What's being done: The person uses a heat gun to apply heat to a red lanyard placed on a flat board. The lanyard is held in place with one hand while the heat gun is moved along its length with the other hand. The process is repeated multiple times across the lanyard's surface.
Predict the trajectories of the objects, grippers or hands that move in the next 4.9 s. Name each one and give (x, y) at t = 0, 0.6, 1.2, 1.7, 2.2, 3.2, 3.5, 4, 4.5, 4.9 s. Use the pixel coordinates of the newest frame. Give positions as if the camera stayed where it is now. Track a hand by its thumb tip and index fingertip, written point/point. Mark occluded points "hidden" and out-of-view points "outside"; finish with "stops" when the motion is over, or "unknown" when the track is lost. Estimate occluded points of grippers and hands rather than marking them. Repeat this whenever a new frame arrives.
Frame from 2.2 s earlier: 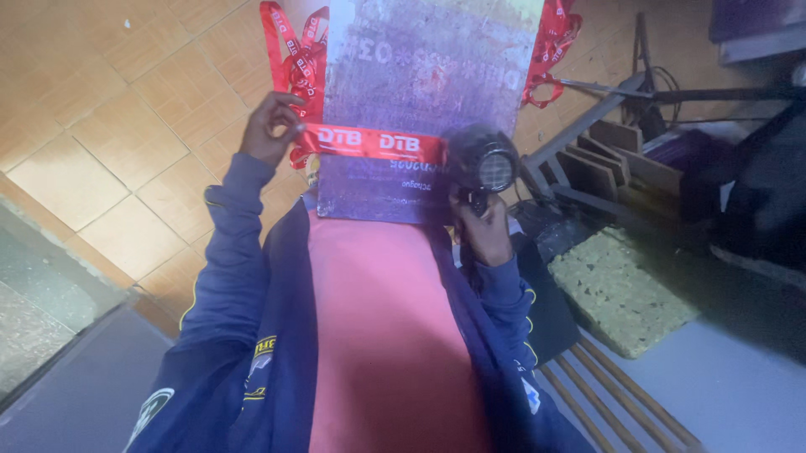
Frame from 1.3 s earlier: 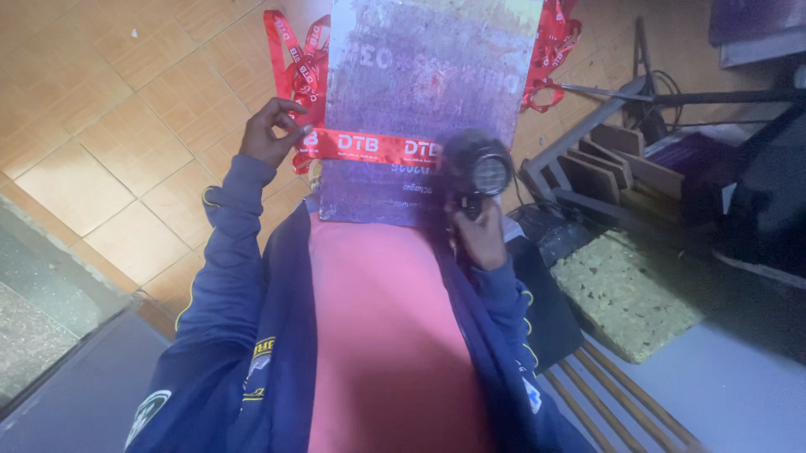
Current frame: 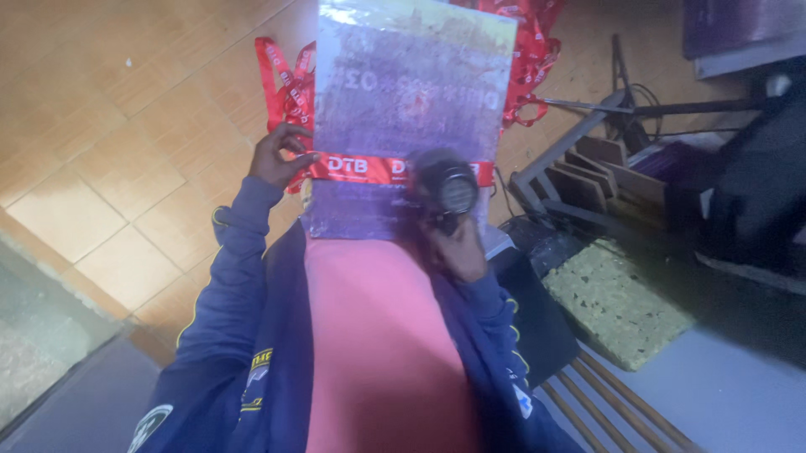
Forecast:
black heat gun: (445, 187) (447, 197) (443, 200) (448, 189) (469, 183) (427, 189) (468, 184) (459, 195) (424, 200) (460, 192)
left hand: (319, 157)/(308, 132) (304, 146)/(293, 135) (302, 162)/(292, 142) (319, 156)/(312, 138) (315, 156)/(304, 134) (326, 166)/(299, 143) (328, 163)/(305, 143) (324, 164)/(301, 159) (315, 162)/(307, 165) (314, 170)/(306, 158)
right hand: (419, 228)/(424, 231) (432, 234)/(436, 217) (415, 241)/(416, 244) (423, 227)/(429, 228) (445, 221)/(448, 224) (407, 229)/(412, 237) (442, 215)/(445, 222) (438, 226)/(442, 233) (410, 236)/(409, 222) (434, 235)/(435, 234)

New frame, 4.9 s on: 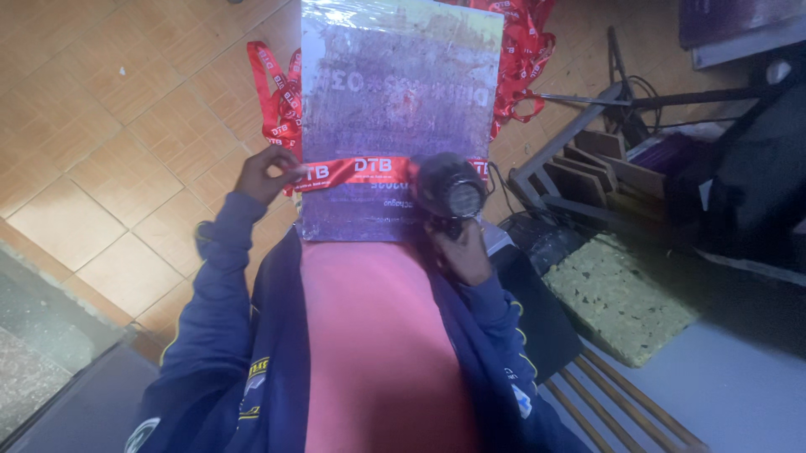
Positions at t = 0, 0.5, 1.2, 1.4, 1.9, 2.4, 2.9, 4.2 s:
black heat gun: (451, 190) (457, 190) (438, 195) (393, 197) (426, 192) (412, 186) (392, 200) (416, 189)
red printed lanyard strip: (384, 169) (374, 171) (374, 168) (358, 168) (352, 171) (340, 170) (346, 173) (356, 165)
left hand: (304, 172)/(295, 160) (286, 165)/(276, 159) (285, 155)/(276, 156) (288, 150)/(278, 152) (263, 152)/(255, 158) (215, 137)/(215, 141) (299, 173)/(285, 162) (291, 152)/(279, 145)
right hand: (425, 234)/(426, 233) (436, 229)/(436, 227) (426, 237)/(427, 241) (391, 236)/(384, 216) (412, 232)/(417, 235) (403, 225)/(404, 222) (388, 236)/(384, 224) (406, 230)/(404, 230)

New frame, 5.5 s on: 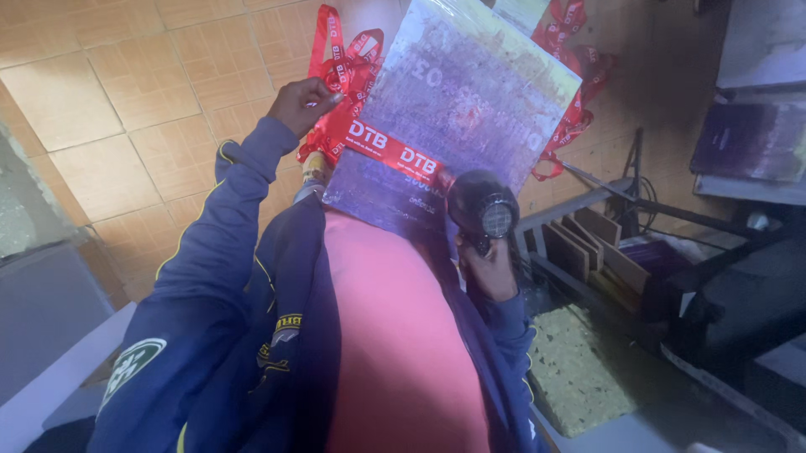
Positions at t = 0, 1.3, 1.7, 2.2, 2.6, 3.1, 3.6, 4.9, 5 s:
black heat gun: (482, 209) (499, 208) (492, 212) (480, 206) (488, 211) (496, 212) (496, 213) (480, 208) (471, 207)
left hand: (339, 95)/(326, 104) (339, 113)/(334, 94) (341, 110)/(338, 94) (342, 103)/(337, 90) (336, 100)/(331, 89) (337, 100)/(334, 90) (343, 103)/(337, 90) (337, 101)/(334, 86) (336, 100)/(333, 87)
right hand: (457, 237)/(462, 241) (473, 242)/(470, 239) (463, 237)/(462, 240) (445, 235)/(451, 242) (452, 234)/(456, 243) (463, 241)/(465, 245) (467, 231)/(469, 233) (445, 243)/(453, 229) (439, 241)/(446, 231)

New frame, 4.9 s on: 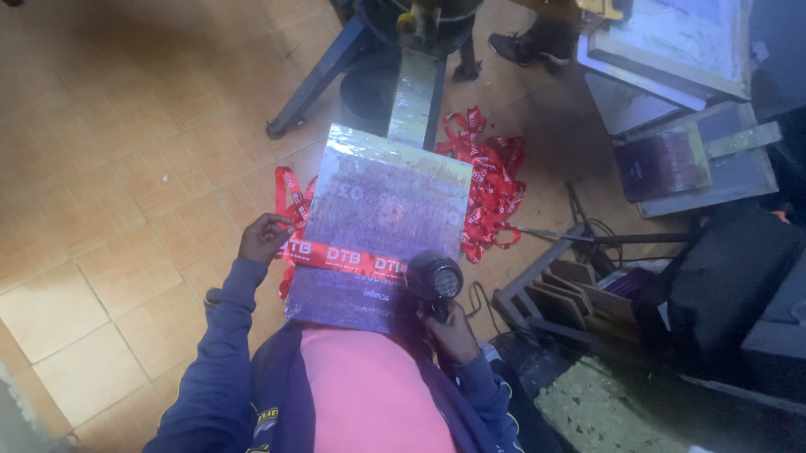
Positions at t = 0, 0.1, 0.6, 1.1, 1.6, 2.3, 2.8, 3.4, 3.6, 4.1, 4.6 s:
black heat gun: (435, 279) (428, 281) (433, 280) (420, 285) (415, 286) (383, 275) (375, 264) (422, 272) (397, 274) (409, 273) (410, 268)
left hand: (293, 231)/(288, 221) (292, 230)/(288, 221) (300, 247)/(301, 227) (304, 232)/(304, 225) (294, 231)/(289, 224) (298, 226)/(296, 215) (307, 226)/(305, 212) (302, 246)/(304, 225) (303, 239)/(303, 221) (306, 239)/(303, 219) (302, 231)/(298, 215)
right hand: (416, 320)/(418, 305) (409, 320)/(414, 308) (414, 322)/(415, 308) (395, 318)/(405, 313) (401, 328)/(407, 322) (358, 313)/(365, 310) (356, 302)/(362, 296) (396, 310)/(402, 304) (379, 311)/(385, 308) (386, 310)/(393, 302) (388, 304)/(394, 297)

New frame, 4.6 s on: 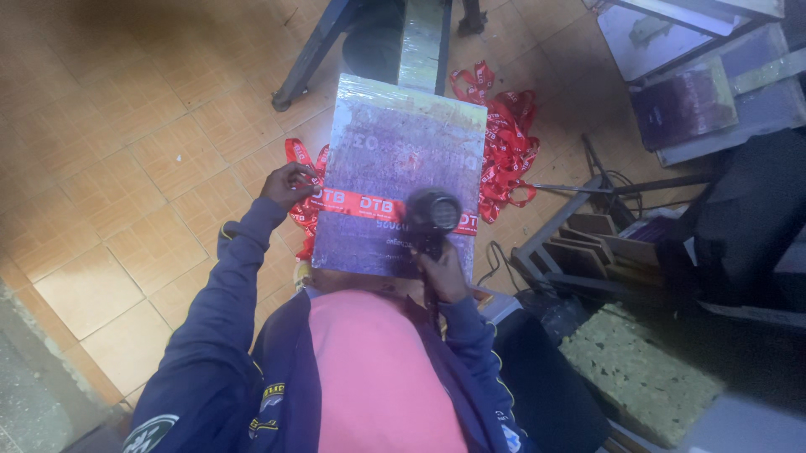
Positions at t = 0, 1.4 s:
black heat gun: (432, 214) (411, 218)

